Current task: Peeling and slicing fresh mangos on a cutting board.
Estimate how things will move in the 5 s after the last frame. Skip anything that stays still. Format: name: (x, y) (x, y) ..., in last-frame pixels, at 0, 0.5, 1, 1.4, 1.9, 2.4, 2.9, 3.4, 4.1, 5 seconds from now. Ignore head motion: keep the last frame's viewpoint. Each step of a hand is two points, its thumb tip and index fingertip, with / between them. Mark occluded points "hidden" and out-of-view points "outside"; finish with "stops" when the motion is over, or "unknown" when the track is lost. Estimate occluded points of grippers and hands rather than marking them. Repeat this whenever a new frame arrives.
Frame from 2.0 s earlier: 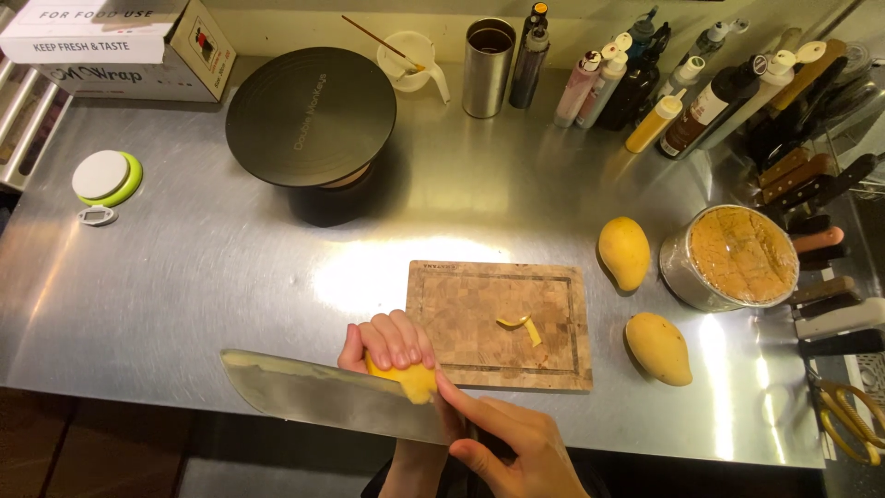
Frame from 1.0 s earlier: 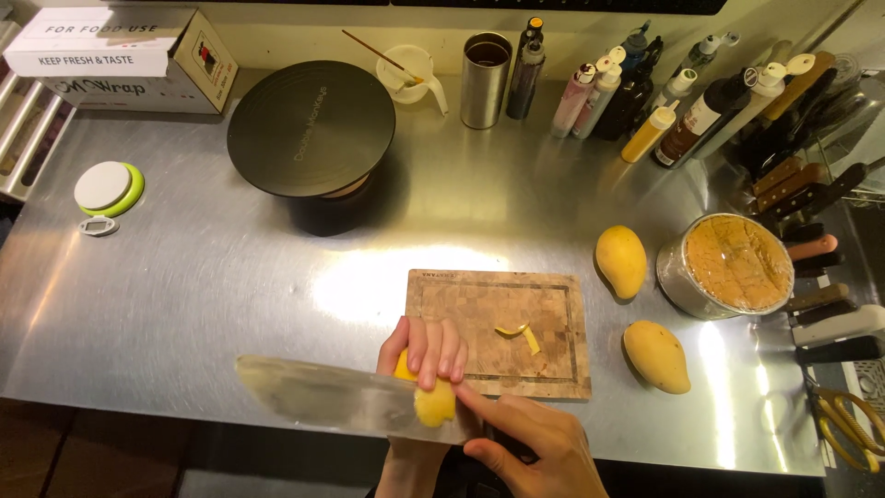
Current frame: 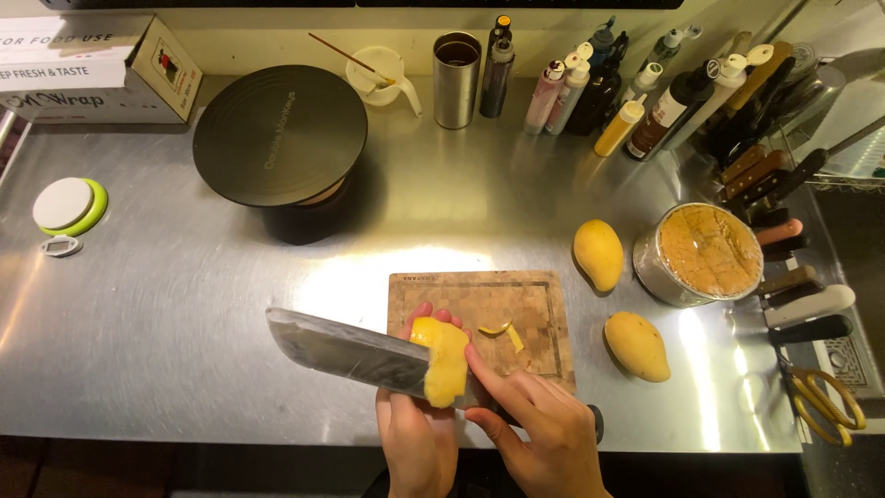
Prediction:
large kitchen knife with black handle: (415, 369) (426, 359) (431, 354) (433, 338) (481, 338) (479, 351) (470, 331) (538, 367) (508, 349) (460, 347)
small mango piece: (438, 350) (445, 357) (454, 361) (449, 362) (460, 331) (457, 327) (455, 325) (440, 320) (447, 336) (443, 339)
left hand: (405, 350)/(424, 312) (420, 358)/(435, 315) (437, 363)/(441, 322) (462, 376)/(460, 331) (471, 341)/(465, 309) (463, 343)/(461, 312) (460, 343)/(461, 313) (487, 337)/(482, 317) (458, 355)/(452, 326) (450, 358)/(439, 334)
right hand: (464, 416)/(474, 349) (481, 409)/(485, 344) (480, 406)/(483, 351) (477, 398)/(485, 365) (498, 370)/(491, 352) (488, 396)/(504, 374) (474, 378)/(505, 352) (546, 401)/(551, 380) (535, 396)/(544, 366) (486, 382)/(506, 392)

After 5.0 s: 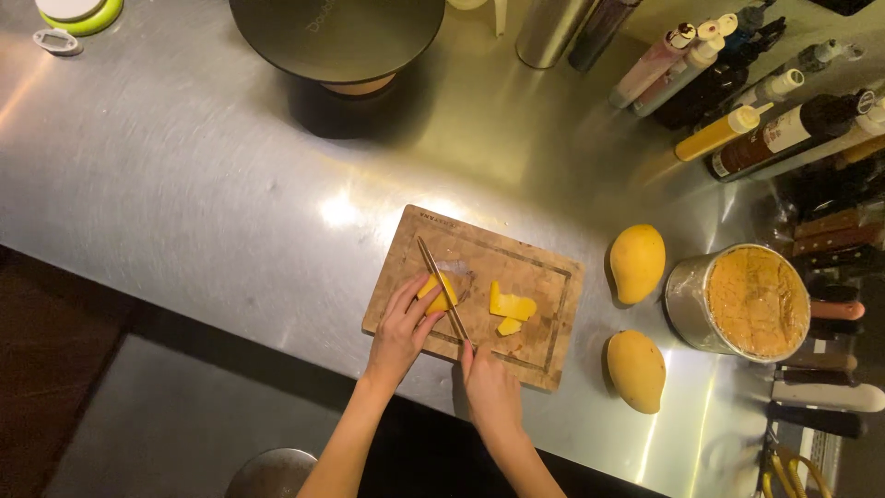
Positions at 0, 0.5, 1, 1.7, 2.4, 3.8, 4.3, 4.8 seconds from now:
large kitchen knife with black handle: (451, 304) (457, 331) (443, 310) (446, 327) (532, 293) outside (509, 429) (480, 375)
small mango piece: (438, 292) (438, 291) (436, 294) (437, 292) hidden hidden (428, 265) (428, 265)
mango peel scraps: (512, 308) (512, 308) (512, 308) (512, 308) (512, 308) (489, 230) (484, 262) (507, 313)
left hand: (440, 314)/(437, 285) (429, 315)/(428, 290) (430, 318)/(428, 290) (425, 319)/(419, 293) (466, 276)/(468, 253) (489, 228)/(497, 227) (485, 234)/(490, 235) (528, 324)/(525, 294)
right hand: (466, 349)/(482, 365) (474, 380)/(489, 392) (458, 353)/(472, 368) (460, 372)/(477, 387) (533, 323)/(525, 332) outside (497, 452)/(481, 452) (459, 396)/(453, 409)

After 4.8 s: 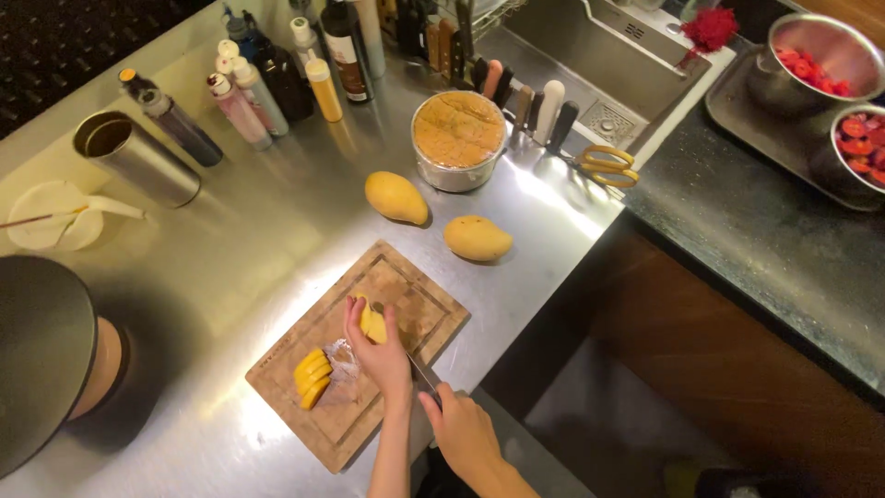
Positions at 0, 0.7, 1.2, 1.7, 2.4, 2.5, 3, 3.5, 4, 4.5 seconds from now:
large kitchen knife with black handle: (419, 367) outside outside (629, 315) (525, 179) (506, 159) (407, 174) (427, 222) (402, 227) (381, 338)
small mango piece: (312, 376) (312, 376) (312, 376) (312, 376) (312, 376) (312, 376) (312, 376) (313, 353) (282, 378) (282, 378)
yellow mango: (477, 238) (477, 238) (477, 238) (477, 238) (473, 218) (476, 211) (406, 250) (417, 263) (383, 289) (318, 301)
mango peel scraps: (371, 322) outside hidden hidden hidden hidden hidden hidden hidden hidden
left hand: (387, 308)/(363, 299) outside/(857, 490) (882, 488)/(862, 481) (394, 341)/(365, 329) (498, 221)/(454, 213) (503, 214)/(453, 199) (374, 270)/(366, 246) (331, 347)/(317, 340) (332, 313)/(329, 285) (262, 320)/(293, 270)
right hand: (425, 395)/(438, 404) outside outside (654, 360)/(633, 362) (544, 216)/(538, 226) (524, 192)/(521, 209) (438, 246)/(411, 223) (449, 246)/(446, 259) (414, 281)/(400, 268) (429, 316)/(378, 272)

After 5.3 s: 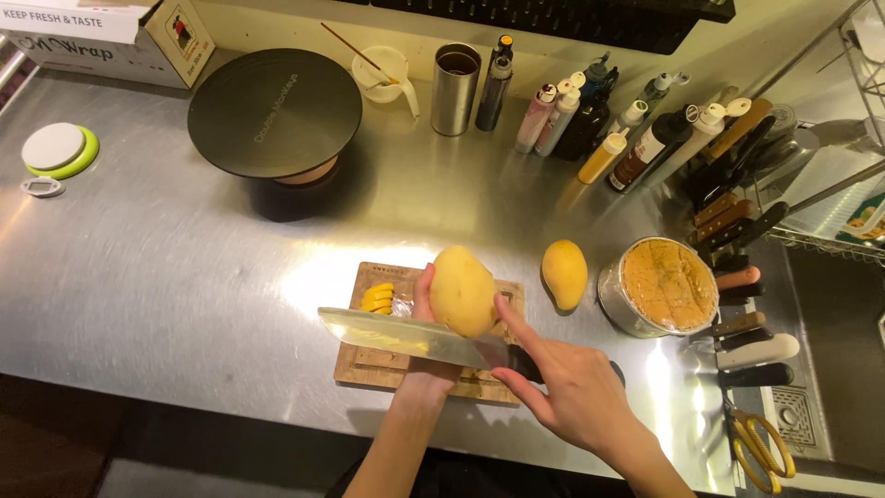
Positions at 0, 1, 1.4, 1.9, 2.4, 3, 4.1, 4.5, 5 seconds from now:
large kitchen knife with black handle: (456, 349) (455, 343) (482, 350) (471, 351) (495, 354) (507, 354) (500, 321) (510, 294) (523, 283)
yellow mango: (463, 292) (472, 307) (458, 312) (478, 325) (478, 336) (458, 346) (452, 336) (478, 340) (468, 336)
left hand: (424, 269)/(465, 268) (428, 295)/(450, 278) (421, 302)/(439, 286) (428, 310)/(457, 292) (422, 307)/(468, 294) (420, 318)/(464, 303) (403, 310)/(453, 299) (418, 310)/(469, 285) (448, 351)/(501, 337)
right hand: (498, 376)/(505, 297) (507, 370)/(511, 291) (519, 372)/(519, 291) (524, 373)/(518, 296) (549, 385)/(542, 296) (547, 381)/(538, 294) (541, 349)/(540, 273) (533, 333)/(537, 252) (545, 311)/(571, 243)

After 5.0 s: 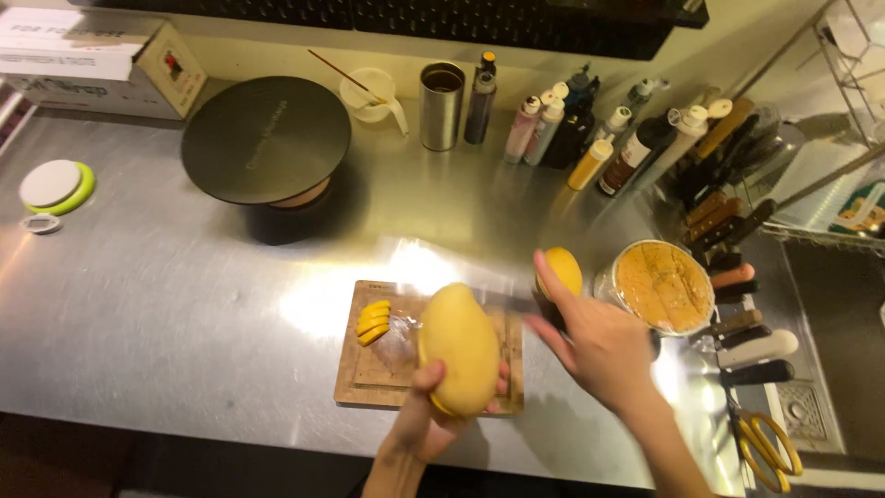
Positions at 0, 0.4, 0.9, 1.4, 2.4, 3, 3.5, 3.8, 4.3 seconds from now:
large kitchen knife with black handle: (509, 293) (520, 315) (524, 327) (540, 333) (434, 373) (443, 376) (441, 373) (451, 374) (464, 358)
yellow mango: (459, 349) (452, 332) (456, 341) (469, 352) (450, 328) (469, 341) (479, 357) (483, 374) (484, 404)
left hand: (437, 366)/(491, 347) (473, 348)/(434, 315) (408, 227)/(391, 231) (481, 339)/(462, 324) (415, 303)/(447, 304) (435, 300)/(472, 305) (446, 310)/(484, 305) (467, 319)/(498, 318) (492, 357)/(519, 336)
right hand: (533, 319)/(553, 251) (536, 319)/(514, 335) (531, 342)/(517, 343) (543, 358)/(531, 348) (466, 405)/(477, 361) (490, 419)/(500, 357) (502, 416)/(506, 352) (510, 417)/(516, 350) (528, 409)/(524, 340)

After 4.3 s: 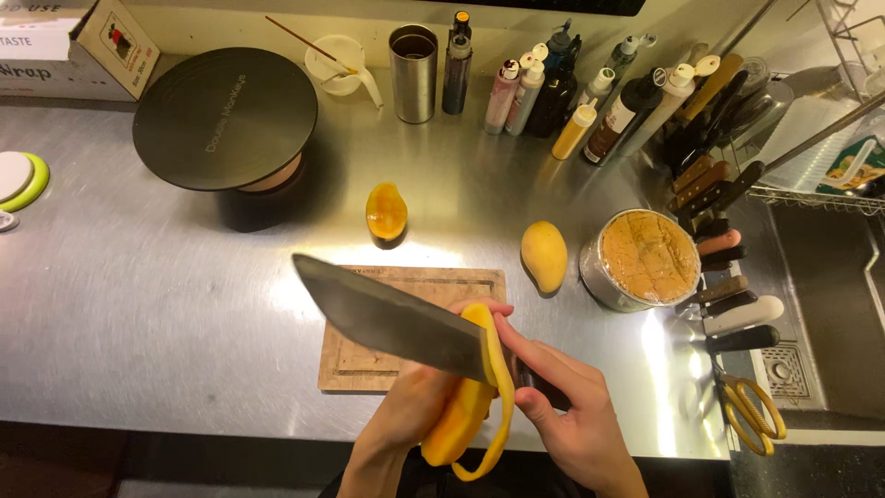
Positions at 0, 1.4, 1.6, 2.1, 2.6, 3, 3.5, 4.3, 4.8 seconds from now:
large kitchen knife with black handle: (442, 342) (370, 387) (371, 386) (371, 381) (364, 386) (363, 381) (351, 378) (371, 360) (483, 249)
yellow mango: (466, 387) (389, 322) (389, 323) (388, 320) (389, 326) (395, 338) (387, 343) (427, 378) (383, 355)
long mango peel strip: (501, 408) (399, 354) stops
long mango peel strip: hidden hidden hidden hidden hidden hidden hidden (442, 377) (487, 307)
left hand: (472, 340)/(501, 315) (370, 296)/(385, 291) (370, 296)/(385, 292) (373, 306)/(391, 292) (369, 306)/(402, 300) (387, 313)/(412, 311) (391, 316)/(406, 315) (407, 310)/(450, 339) (360, 316)/(417, 314)
right hand: (510, 393)/(506, 319) (414, 418)/(405, 359) (417, 417)/(407, 358) (425, 411)/(412, 355) (428, 416)/(410, 354) (432, 412)/(413, 347) (428, 411)/(413, 340) (447, 397)/(437, 317) (511, 306)/(504, 270)

